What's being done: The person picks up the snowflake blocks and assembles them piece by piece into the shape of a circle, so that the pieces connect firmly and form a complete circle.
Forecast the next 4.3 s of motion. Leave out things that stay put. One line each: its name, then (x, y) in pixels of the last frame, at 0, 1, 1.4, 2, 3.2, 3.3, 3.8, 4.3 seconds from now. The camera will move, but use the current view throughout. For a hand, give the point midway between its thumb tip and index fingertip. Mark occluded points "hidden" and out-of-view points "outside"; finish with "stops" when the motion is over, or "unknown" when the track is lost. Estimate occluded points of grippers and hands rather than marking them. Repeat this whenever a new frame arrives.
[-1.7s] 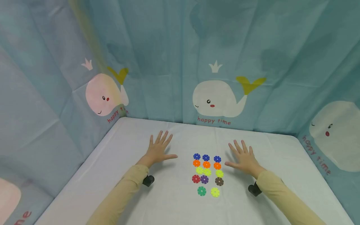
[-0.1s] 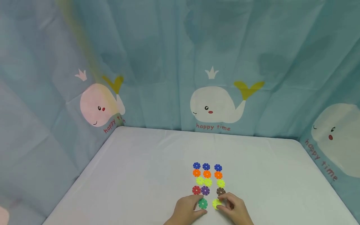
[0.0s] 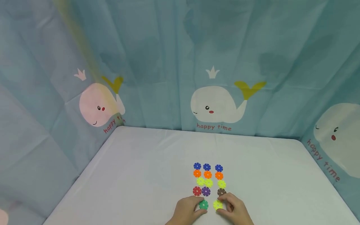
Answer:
green snowflake block: (204, 205) (197, 193) (194, 185) (192, 183) (192, 186) (192, 187) (190, 184) (187, 182)
yellow snowflake block: (218, 205) (221, 202) (202, 181) (199, 182) (198, 186) (198, 187) (197, 183) (194, 182)
left hand: (204, 209) (194, 196) (190, 186) (189, 186) (188, 190) (189, 191) (189, 187) (187, 184)
right hand: (214, 207) (217, 205) (202, 183) (198, 183) (197, 187) (197, 187) (195, 185) (193, 192)

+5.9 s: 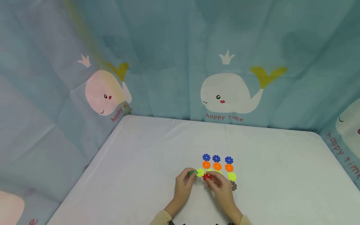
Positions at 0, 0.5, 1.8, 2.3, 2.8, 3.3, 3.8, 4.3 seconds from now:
green snowflake block: (192, 173) (192, 173) (194, 175) (195, 191) (189, 186) (189, 186) (188, 187) (187, 188)
yellow snowflake block: (200, 173) (199, 172) (201, 176) (198, 184) (191, 178) stops
red snowflake block: (206, 178) (207, 171) (207, 172) (201, 177) (194, 172) (193, 171) (193, 173) (192, 174)
yellow snowflake block: hidden hidden hidden hidden (210, 173) (204, 169) (200, 170) (198, 172)
right hand: (202, 179) (205, 172) (204, 174) (202, 174) (206, 173) (200, 172) (196, 173) (194, 175)

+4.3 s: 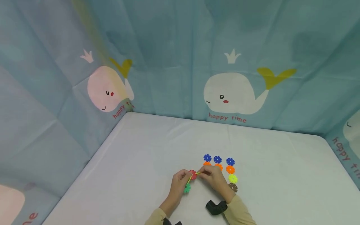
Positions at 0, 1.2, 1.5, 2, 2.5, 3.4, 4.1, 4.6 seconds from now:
green snowflake block: (187, 189) (188, 186) (188, 186) (188, 187) (188, 193) (191, 198) stops
yellow snowflake block: (190, 181) (189, 178) (189, 178) (189, 179) (189, 185) (191, 189) stops
red snowflake block: (192, 174) (192, 172) (192, 171) (193, 172) (191, 178) (190, 182) stops
yellow snowflake block: (199, 173) (197, 168) (198, 168) (198, 170) (195, 174) (192, 175) stops
orange snowflake block: (206, 164) (207, 169) (206, 166) (204, 168) (201, 170) (196, 169) stops
blue snowflake block: (207, 158) (207, 158) (207, 158) (207, 158) (207, 158) (208, 163) (202, 169) (203, 170)
right hand: (194, 176) (203, 170) (205, 166) (202, 168) (198, 169) (203, 165) (199, 171) (198, 172)

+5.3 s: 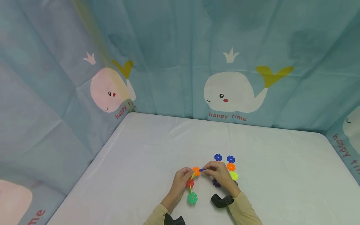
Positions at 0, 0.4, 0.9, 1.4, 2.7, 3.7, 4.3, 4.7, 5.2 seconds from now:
green snowflake block: (192, 199) (191, 201) (201, 199) (197, 200) (199, 201) (200, 202) (197, 203) (201, 206) (207, 208)
yellow snowflake block: (191, 190) (190, 192) (198, 192) (195, 192) (196, 193) (197, 194) (195, 195) (198, 198) (202, 203)
red snowflake block: (190, 183) (189, 185) (195, 185) (193, 185) (194, 186) (195, 187) (194, 188) (195, 190) (197, 197)
yellow snowflake block: (192, 176) (192, 178) (196, 178) (195, 178) (196, 179) (197, 180) (196, 181) (198, 183) (197, 189)
orange snowflake block: (196, 171) (196, 173) (199, 171) (198, 171) (199, 172) (200, 174) (199, 174) (201, 177) (198, 183)
purple snowflake block: (216, 183) (216, 183) (216, 183) (218, 184) (210, 167) (212, 168) (209, 169) (208, 169) (204, 170)
right hand: (200, 172) (199, 173) (211, 180) (212, 184) (208, 167) (210, 169) (207, 170) (205, 169) (201, 171)

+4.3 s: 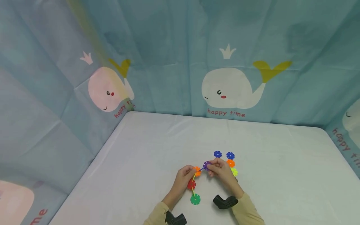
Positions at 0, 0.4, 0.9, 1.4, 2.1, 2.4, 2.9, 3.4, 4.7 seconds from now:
green snowflake block: (195, 199) (198, 202) (205, 205) (203, 209) (207, 205) (206, 206) (204, 210) (204, 211) (202, 212)
yellow snowflake block: (193, 192) (196, 195) (200, 199) (198, 202) (202, 200) (201, 201) (199, 204) (199, 204) (197, 206)
red snowflake block: (192, 185) (193, 187) (195, 193) (193, 196) (196, 194) (195, 195) (194, 198) stops
yellow snowflake block: (194, 178) (196, 180) (194, 186) (194, 188) (195, 187) (195, 188) (194, 189) (194, 190) (192, 192)
orange snowflake block: (197, 171) (199, 174) (196, 180) (195, 182) (194, 180) (194, 181) (194, 182) stops
blue snowflake block: (202, 169) (202, 170) (198, 173) (198, 175) (196, 173) (197, 174) (196, 176) stops
purple snowflake block: (207, 166) (206, 166) (201, 167) (201, 169) (199, 167) (200, 168) (200, 169) stops
yellow snowflake block: (219, 171) (219, 171) (219, 171) (219, 171) (218, 172) (209, 167) (209, 168) (208, 168) (206, 171)
right hand: (205, 167) (203, 166) (199, 168) (211, 166) (214, 174) (206, 170) (205, 170) (206, 170) (203, 174)

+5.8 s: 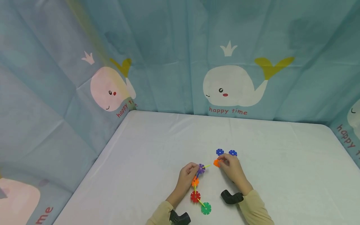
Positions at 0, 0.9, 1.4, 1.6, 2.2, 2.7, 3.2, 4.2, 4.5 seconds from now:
green snowflake block: (206, 208) (207, 207) (206, 206) (211, 207) (221, 210) (220, 210) (220, 209) (217, 207) (217, 200)
yellow snowflake block: (201, 202) (201, 202) (200, 201) (205, 203) (214, 209) (213, 209) (213, 208) (210, 205) (211, 199)
red snowflake block: (195, 197) (195, 196) (194, 195) (199, 198) (206, 208) (206, 207) (206, 207) (203, 204) (203, 198)
yellow snowflake block: (195, 189) (194, 189) (193, 188) (197, 191) (201, 201) (201, 201) (201, 201) (199, 197) (198, 193)
orange snowflake block: (195, 182) (194, 182) (193, 181) (194, 184) (196, 195) (196, 194) (196, 195) (194, 191) (194, 187)
blue snowflake block: (197, 176) (196, 176) (196, 177) (196, 177) (196, 187) (196, 187) (196, 187) (194, 184) (193, 181)
purple snowflake block: (201, 169) (200, 168) (198, 168) (199, 170) (197, 181) (197, 180) (196, 180) (195, 177) (192, 174)
yellow snowflake block: (206, 166) (206, 167) (204, 166) (204, 167) (200, 173) (200, 173) (199, 173) (196, 169) (192, 166)
orange snowflake block: (217, 163) (212, 165) (210, 165) (210, 165) (204, 168) (204, 168) (203, 168) (198, 163) (194, 160)
blue snowflake block: (220, 152) (220, 152) (220, 152) (220, 152) (218, 154) (215, 162) (210, 167) (203, 160) (199, 156)
left hand: (197, 170) (196, 169) (194, 168) (196, 169) (199, 171) (199, 171) (198, 171) (193, 166) (190, 164)
right hand: (216, 163) (211, 166) (208, 166) (208, 165) (212, 160) (211, 163) (208, 168) (226, 161) (230, 174)

